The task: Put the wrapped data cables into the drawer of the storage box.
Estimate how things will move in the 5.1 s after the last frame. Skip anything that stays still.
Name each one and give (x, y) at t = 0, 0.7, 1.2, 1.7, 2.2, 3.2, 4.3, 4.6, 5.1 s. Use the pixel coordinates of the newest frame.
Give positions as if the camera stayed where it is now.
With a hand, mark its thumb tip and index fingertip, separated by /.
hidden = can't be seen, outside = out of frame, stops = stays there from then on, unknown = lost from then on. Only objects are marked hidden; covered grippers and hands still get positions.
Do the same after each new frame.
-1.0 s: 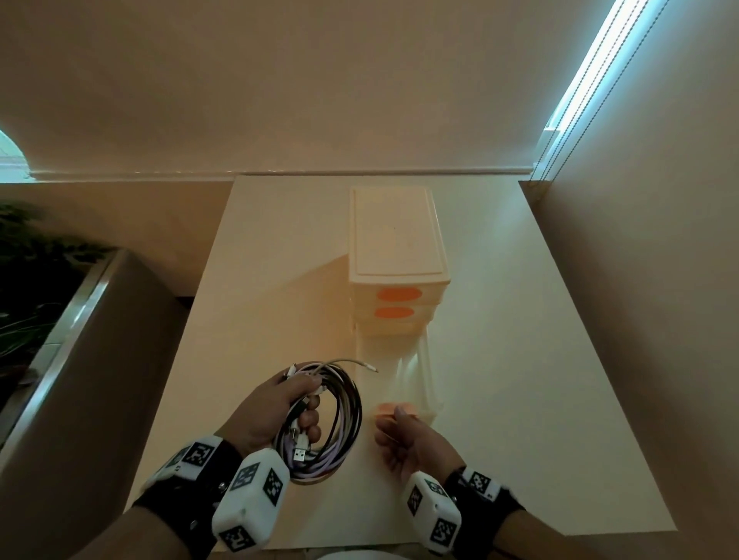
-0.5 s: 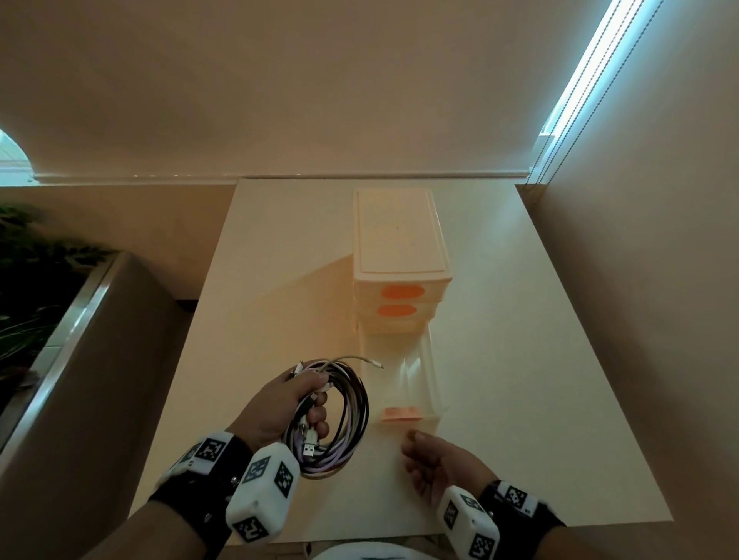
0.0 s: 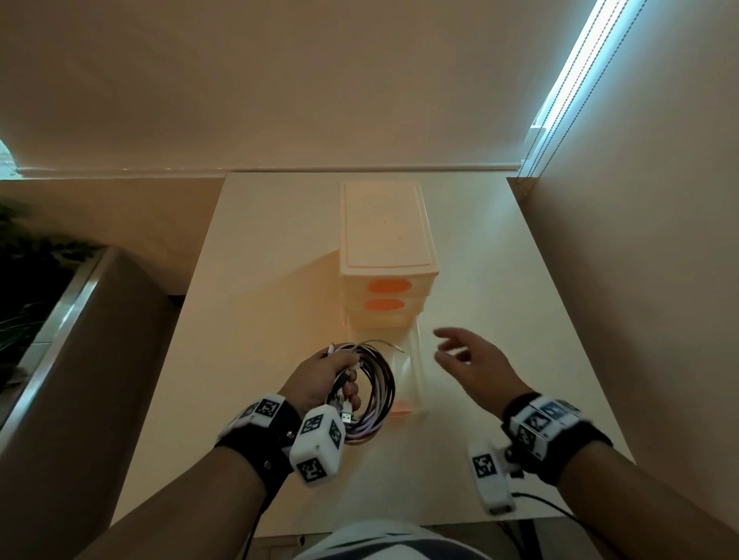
coiled bundle of data cables: (363, 391) (393, 349) (392, 343) (397, 348) (388, 357) (385, 359) (387, 352) (388, 347) (385, 340)
clear plastic drawer with orange handle: (390, 372) (390, 372) (390, 372) (390, 372) (390, 372) (390, 372) (387, 365) (388, 358) (386, 349)
left hand: (357, 360)/(352, 362) (387, 327)/(389, 336) (393, 322)/(393, 323) (396, 322)/(375, 327) (374, 335)/(364, 338) (357, 391)/(359, 352) (391, 412)/(372, 333) (388, 397)/(370, 324) (386, 386)/(368, 320)
right hand: (437, 355)/(433, 337) (404, 362)/(400, 320) (406, 379)/(399, 334) (395, 379)/(395, 344) (398, 383)/(389, 351) (408, 399)/(394, 377) (393, 402)/(394, 370) (394, 392)/(393, 357) (392, 374)/(389, 340)

